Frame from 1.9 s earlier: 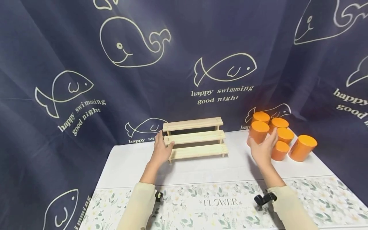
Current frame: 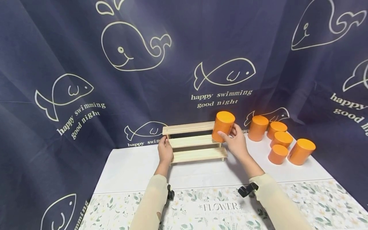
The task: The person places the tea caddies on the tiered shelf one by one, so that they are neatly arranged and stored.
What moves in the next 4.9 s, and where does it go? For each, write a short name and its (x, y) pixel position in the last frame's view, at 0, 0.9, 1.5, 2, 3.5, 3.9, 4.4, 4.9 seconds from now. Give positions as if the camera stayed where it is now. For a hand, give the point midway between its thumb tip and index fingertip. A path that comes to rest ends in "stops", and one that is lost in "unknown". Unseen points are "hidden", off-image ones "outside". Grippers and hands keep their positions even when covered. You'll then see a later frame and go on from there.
large tall orange tea caddy: (223, 127) (214, 121) (211, 116) stops
right hand: (228, 127) (219, 122) (216, 118) (215, 121) (242, 136) (269, 137) (278, 148) (281, 150)

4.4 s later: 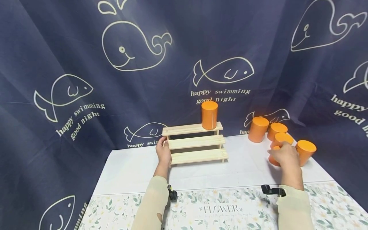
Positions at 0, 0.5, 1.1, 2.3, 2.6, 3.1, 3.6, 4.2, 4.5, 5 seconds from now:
small short orange tea caddy: (275, 157) (274, 155) (268, 146) (246, 138) (240, 137) (228, 135) (216, 136) (202, 134) (199, 132) (196, 129)
right hand: (278, 149) (281, 151) (278, 140) (253, 133) (246, 132) (235, 129) (219, 132) (206, 131) (202, 130) (199, 128)

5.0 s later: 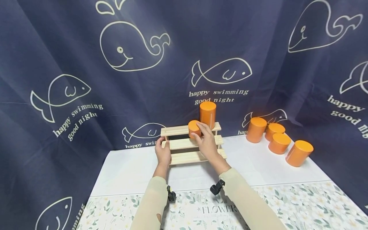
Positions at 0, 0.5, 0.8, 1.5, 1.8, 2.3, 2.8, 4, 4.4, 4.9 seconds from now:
small short orange tea caddy: (194, 130) (193, 127) (192, 125) (190, 122) stops
right hand: (198, 128) (196, 125) (196, 126) (195, 130) (198, 134) (217, 140) (238, 137) (302, 135) (305, 146) (307, 144)

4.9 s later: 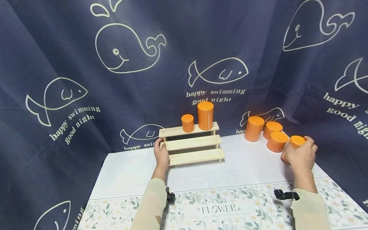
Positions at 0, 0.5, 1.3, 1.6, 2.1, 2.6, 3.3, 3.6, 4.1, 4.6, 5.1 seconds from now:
slim tall orange tea caddy: (293, 148) (286, 141) (268, 136) (260, 136) (249, 135) (237, 137) (224, 139) (219, 139) (210, 137) (203, 138) (196, 139)
right hand: (304, 142) (299, 132) (280, 126) (271, 126) (258, 125) (243, 129) (229, 135) (224, 135) (215, 135) (207, 136) (202, 140)

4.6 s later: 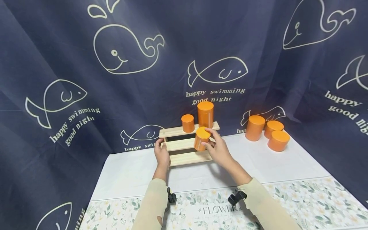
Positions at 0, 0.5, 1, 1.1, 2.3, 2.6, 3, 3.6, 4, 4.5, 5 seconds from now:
slim tall orange tea caddy: (202, 139) (194, 140) (188, 138) (185, 136) (173, 127) (173, 126) (170, 124) stops
right hand: (207, 136) (201, 140) (194, 139) (191, 137) (177, 125) (177, 122) (174, 121) (172, 118) (172, 119) (177, 124) (188, 136)

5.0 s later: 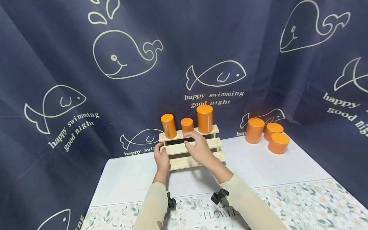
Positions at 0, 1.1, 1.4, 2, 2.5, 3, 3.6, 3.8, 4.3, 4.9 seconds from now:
wide short orange tea caddy: (279, 143) (279, 143) (279, 143) (279, 143) (279, 143) (280, 142) (279, 141) (279, 141) (275, 139) (273, 132)
right hand: (187, 139) (224, 139) (234, 135) (256, 128) (266, 130) (277, 133) (282, 140) (282, 140) (282, 135) (282, 127)

